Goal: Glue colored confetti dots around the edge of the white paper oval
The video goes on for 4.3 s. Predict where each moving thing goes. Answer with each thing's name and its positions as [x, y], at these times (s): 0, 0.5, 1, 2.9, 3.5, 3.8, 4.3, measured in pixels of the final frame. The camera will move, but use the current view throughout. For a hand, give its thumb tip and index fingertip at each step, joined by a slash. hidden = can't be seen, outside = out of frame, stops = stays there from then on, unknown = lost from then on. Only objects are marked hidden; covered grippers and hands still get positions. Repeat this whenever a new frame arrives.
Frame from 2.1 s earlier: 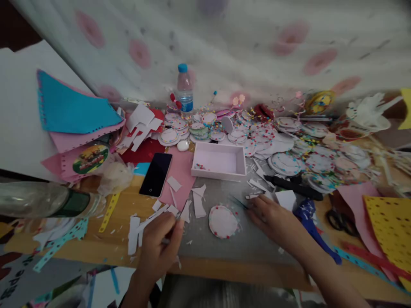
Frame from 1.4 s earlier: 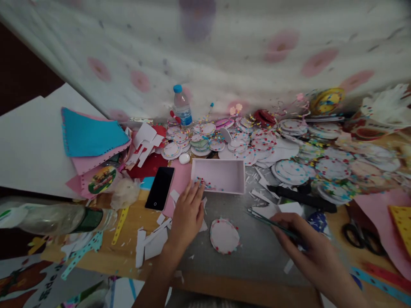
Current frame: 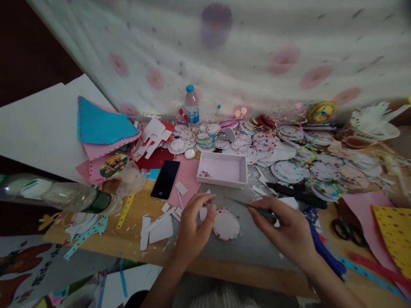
teal tweezers: [252, 207] [260, 267] [252, 254] [206, 265] [219, 253] [222, 252] [223, 253]
blue hot glue gun: [319, 237] [319, 237] [319, 237] [337, 242] [290, 264] stops
tiny red confetti dot: hidden [227, 249] [220, 242] [208, 222] [223, 234] [226, 237] [228, 239]
left hand: [212, 207]/[216, 197] [225, 254]/[233, 256] [218, 246]/[228, 252] [209, 236]/[208, 254] [220, 251]/[216, 268] [223, 256]/[217, 271] [224, 257]/[218, 273]
right hand: [251, 209]/[248, 208] [258, 266]/[255, 266] [251, 256]/[251, 257] [330, 251]/[336, 242] [264, 269]/[262, 265] [266, 268]/[261, 248] [267, 267]/[264, 265]

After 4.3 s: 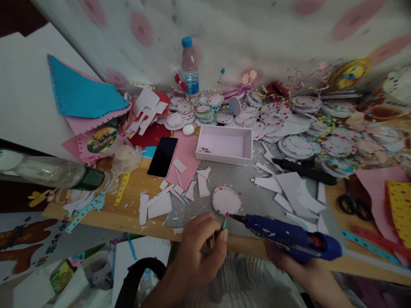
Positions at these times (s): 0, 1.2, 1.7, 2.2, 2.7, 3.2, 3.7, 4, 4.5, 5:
teal tweezers: [222, 228] [223, 228] [216, 235] [213, 241] [234, 238] [264, 194] [245, 202] [244, 202] [242, 205] [242, 205]
blue hot glue gun: [292, 239] [290, 237] [305, 230] [320, 222] [333, 215] stops
tiny red confetti dot: [227, 214] [228, 213] [219, 209] [211, 199] [222, 194] [233, 179] [219, 191] stops
left hand: [222, 232]/[216, 247] [223, 232]/[216, 247] [217, 224]/[213, 242] [213, 214]/[215, 232] [226, 210]/[228, 226] [212, 199]/[213, 202] [215, 202]/[217, 206] stops
right hand: [268, 240]/[264, 238] [266, 240]/[274, 258] unknown

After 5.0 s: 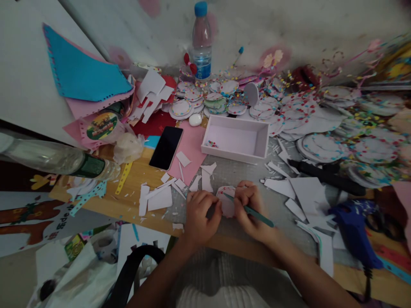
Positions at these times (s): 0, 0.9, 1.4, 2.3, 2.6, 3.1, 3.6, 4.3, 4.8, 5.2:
teal tweezers: [249, 210] [248, 209] [251, 209] [248, 209] [248, 209] [247, 209] [249, 210] [307, 220] [310, 237] [292, 216]
white paper oval with dotted edge: [227, 201] [227, 202] [227, 202] [227, 202] [228, 202] [228, 203] [227, 203] [232, 204] [239, 213] [239, 213]
left hand: [218, 202]/[220, 208] [218, 203]/[220, 208] [218, 202]/[218, 208] [218, 203]/[219, 208] [218, 203]/[220, 208] [217, 203]/[220, 208] [216, 202]/[219, 208] [216, 204]/[219, 207] [211, 206]/[214, 196] [218, 206]/[219, 187]
right hand: [236, 201]/[244, 206] [236, 200]/[243, 205] [239, 199]/[247, 204] [235, 201]/[243, 205] [236, 202]/[243, 205] [236, 201]/[243, 205] [237, 203]/[244, 207] [282, 202]/[295, 211] [307, 214]/[293, 229] [275, 206]/[263, 204]

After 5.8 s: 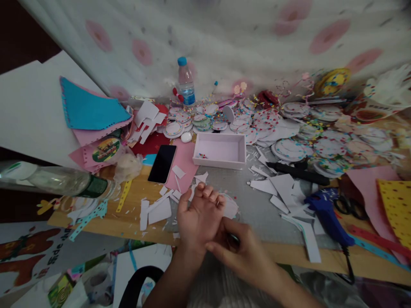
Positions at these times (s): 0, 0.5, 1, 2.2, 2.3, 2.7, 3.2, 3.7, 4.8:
teal tweezers: [270, 207] [269, 206] [238, 198] [237, 199] [243, 201] [236, 203] hidden hidden hidden
left hand: [194, 189]/[199, 189] [194, 204]/[197, 203] [215, 189]/[217, 193] [219, 195]/[214, 198] [219, 194]/[214, 198] [218, 195]/[217, 191] [218, 195]/[219, 197] [219, 195]/[220, 196] [216, 195]/[216, 196]
right hand: [205, 243]/[219, 247] [247, 199]/[247, 202] [230, 197]/[232, 196] [230, 195]/[229, 191] [231, 196]/[231, 191] [226, 205]/[226, 200] [239, 208]/[231, 202] [244, 230]/[217, 213] [246, 235]/[218, 213]

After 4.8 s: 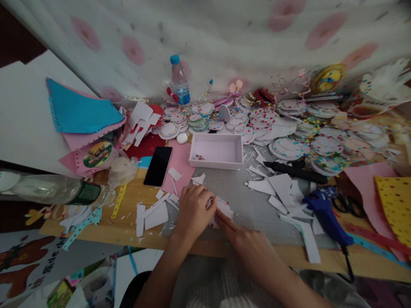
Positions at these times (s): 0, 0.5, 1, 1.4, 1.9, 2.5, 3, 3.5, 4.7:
left hand: [213, 198]/[214, 199] [211, 200]/[215, 199] [210, 199]/[209, 204] [209, 200]/[208, 207] [211, 201]/[211, 210] [199, 203]/[201, 205] [208, 209]/[209, 215] [208, 204]/[209, 211] [207, 210]/[210, 213]

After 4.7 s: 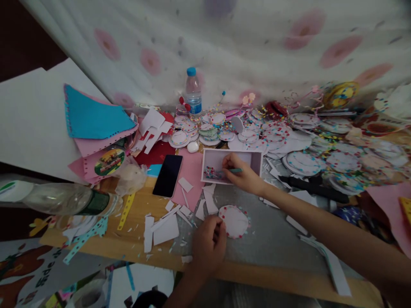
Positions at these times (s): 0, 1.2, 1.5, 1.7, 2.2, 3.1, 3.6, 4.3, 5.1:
teal tweezers: [230, 171] [240, 155] [249, 155] [257, 159] [271, 155] [238, 175] [312, 222] [293, 266] [297, 262]
left hand: [222, 226]/[225, 229] [226, 225]/[228, 232] [220, 218]/[220, 226] [219, 193]/[219, 190] [220, 179]/[223, 175] [215, 190]/[222, 187] [212, 207]/[217, 196] [236, 254]/[244, 258] [238, 252]/[247, 260]
right hand: [224, 171]/[225, 167] [233, 148]/[236, 152] [241, 147]/[243, 156] [249, 150]/[247, 160] [258, 155]/[260, 154] [238, 175]/[236, 175] [287, 215]/[288, 212] [271, 261]/[273, 259] [277, 256]/[279, 256]

